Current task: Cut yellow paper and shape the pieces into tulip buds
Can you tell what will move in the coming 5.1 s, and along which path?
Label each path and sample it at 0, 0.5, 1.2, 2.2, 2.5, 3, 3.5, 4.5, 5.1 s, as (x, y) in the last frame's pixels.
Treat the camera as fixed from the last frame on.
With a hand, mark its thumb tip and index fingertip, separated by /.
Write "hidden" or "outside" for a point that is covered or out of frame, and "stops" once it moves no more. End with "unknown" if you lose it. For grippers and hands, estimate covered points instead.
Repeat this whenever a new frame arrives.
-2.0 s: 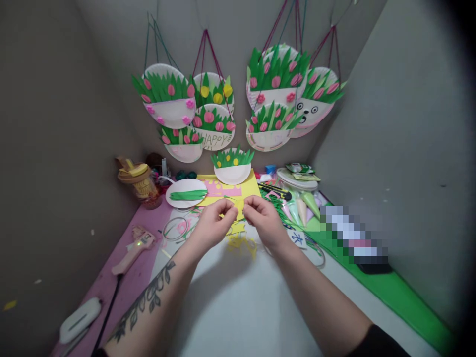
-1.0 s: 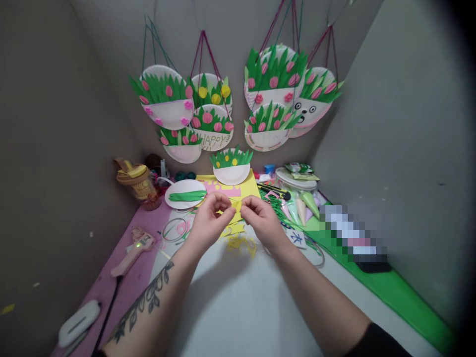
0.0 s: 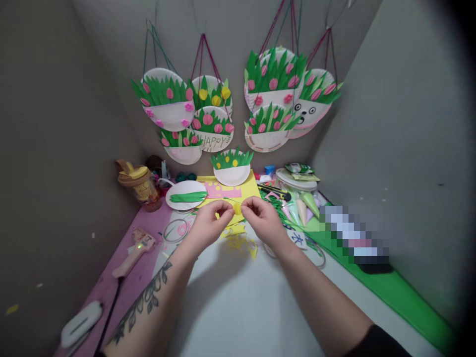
yellow paper tulip bud: (237, 208) (237, 210) (249, 202) (254, 206) (270, 224) (278, 245) (278, 247) (278, 225) (271, 206)
pink hot glue gun: (137, 251) (137, 251) (137, 251) (188, 277) (215, 291) (243, 303) (242, 305) (211, 273) (141, 250)
left hand: (233, 211)/(232, 217) (233, 212)/(232, 218) (214, 219)/(217, 223) unknown
right hand: (242, 208)/(243, 212) (241, 208)/(243, 213) (249, 203)/(252, 207) (253, 206)/(254, 207) (264, 228)/(262, 226) (268, 245)/(269, 244) (270, 248)/(267, 245) (272, 228)/(271, 229) (267, 208)/(266, 209)

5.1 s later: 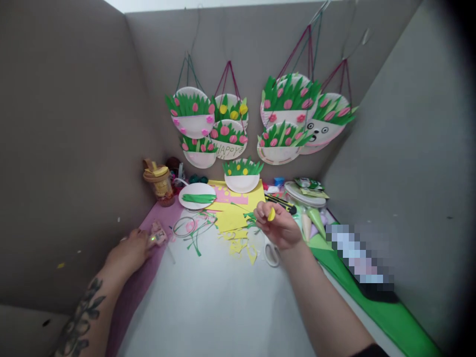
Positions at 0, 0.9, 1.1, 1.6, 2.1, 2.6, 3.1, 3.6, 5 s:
yellow paper tulip bud: (271, 213) (258, 166) (258, 166) (258, 165) (256, 166) (255, 166) (255, 166) (255, 166) hidden
left hand: (153, 245)/(152, 237) (216, 242)/(221, 240) stops
right hand: (268, 214)/(267, 216) (261, 168)/(260, 169) (261, 168)/(261, 169) (261, 167)/(260, 168) (260, 168)/(258, 170) (259, 168)/(257, 169) (262, 168)/(262, 168) (254, 165)/(260, 165) unknown

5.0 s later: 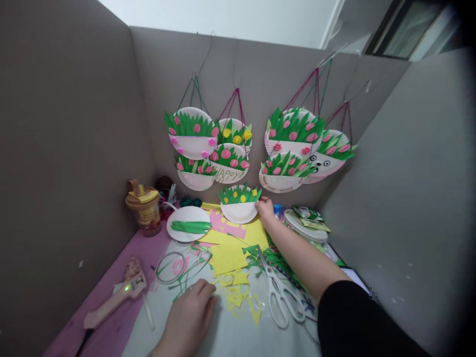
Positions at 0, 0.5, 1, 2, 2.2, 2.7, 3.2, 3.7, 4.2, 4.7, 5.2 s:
small yellow paper sheet: (228, 258) (228, 258) (228, 258) (228, 258) (233, 256) (231, 239) (201, 260) (200, 261) (199, 261) (199, 260) (188, 256)
left hand: (210, 297)/(216, 296) (210, 299)/(215, 295) (208, 299)/(211, 294) (214, 282)/(217, 276) (223, 257)/(222, 243) (215, 240)/(216, 237) (195, 281)/(193, 274) (193, 282)/(190, 275) (193, 281)/(191, 272) (192, 280)/(190, 272) (182, 277)/(180, 269)

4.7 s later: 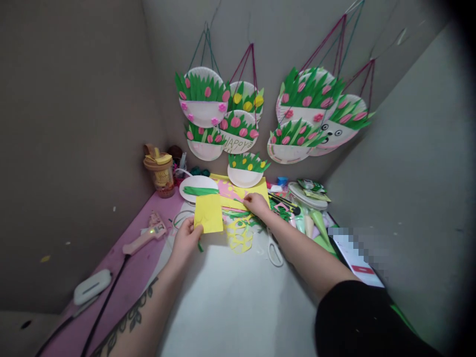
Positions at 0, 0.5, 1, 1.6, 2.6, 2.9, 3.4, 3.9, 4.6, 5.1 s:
small yellow paper sheet: (209, 213) (199, 210) (207, 212) (231, 236) (232, 237) (233, 239) (232, 237) (232, 237) (232, 237) (223, 228)
white-handled scissors: (274, 247) (274, 247) (274, 247) (274, 247) (274, 247) (274, 247) (274, 247) (274, 247) (274, 247) (275, 233)
left hand: (204, 227)/(201, 222) (195, 224)/(193, 219) (201, 227)/(199, 222) (218, 239)/(218, 239) (221, 240)/(220, 239) (221, 239)/(219, 239) (221, 239)/(220, 237) (220, 240)/(219, 236) (220, 239)/(219, 236) (214, 233)/(212, 228)
right hand: (246, 201)/(244, 201) (230, 208)/(226, 203) (241, 218)/(237, 220) (249, 228)/(253, 224) (249, 234)/(252, 223) (251, 237)/(254, 226) (247, 235)/(252, 225) (248, 235)/(252, 225) (247, 238)/(250, 225) (271, 239)/(274, 245)

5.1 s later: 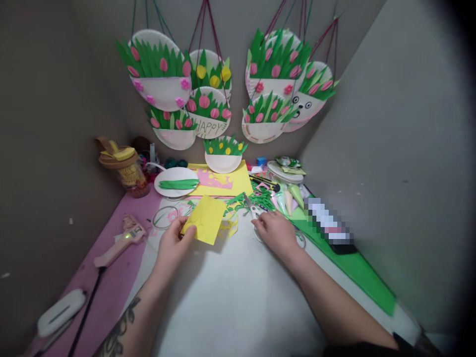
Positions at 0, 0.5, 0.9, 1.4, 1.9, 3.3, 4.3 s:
small yellow paper sheet: (206, 219) (205, 226) (217, 185) (218, 174) (238, 189) (240, 190) (243, 195)
white-handled scissors: (257, 214) (263, 219) (265, 213) (250, 233) (256, 224) (258, 222) (259, 220)
left hand: (196, 226)/(194, 221) (196, 226)/(191, 223) (204, 182)/(199, 184) (203, 172)/(198, 173) (225, 185)/(220, 185) (224, 186)/(220, 187) (230, 189)/(227, 190)
right hand: (254, 221)/(258, 225) (267, 227)/(274, 231) (263, 234)/(258, 228) (248, 253)/(243, 247) (257, 245)/(248, 243) (264, 248)/(254, 243) (262, 246)/(255, 241)

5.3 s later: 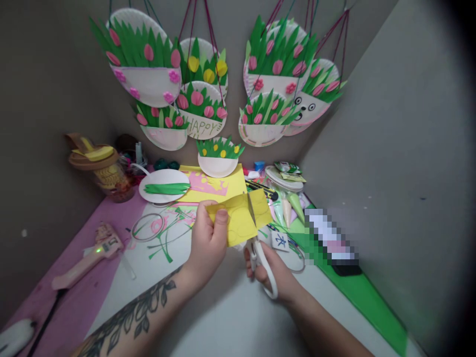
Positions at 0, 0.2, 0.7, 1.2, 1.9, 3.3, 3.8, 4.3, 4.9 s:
small yellow paper sheet: (236, 219) (235, 218) (233, 217) (228, 215) (243, 225) (210, 226) (199, 206) (203, 198) (211, 185)
white-handled scissors: (257, 243) (256, 242) (256, 240) (253, 239) (264, 249) (246, 254) (268, 224) (261, 228) (250, 240)
narrow yellow paper strip: hidden hidden hidden hidden (265, 214) (222, 196) (197, 189) (182, 188) (152, 186)
left hand: (223, 210)/(221, 212) (223, 208)/(221, 208) (225, 200)/(223, 198) (227, 199)/(224, 197) (234, 210)/(233, 210) (201, 218)/(217, 196) (192, 203)/(190, 187) unknown
right hand: (261, 272)/(247, 260) (258, 272)/(247, 260) (254, 269)/(248, 259) (247, 269)/(250, 260) (268, 269)/(252, 261) (245, 272)/(253, 267) (258, 242)/(255, 243) (251, 249)/(252, 248) (247, 269)/(243, 258)

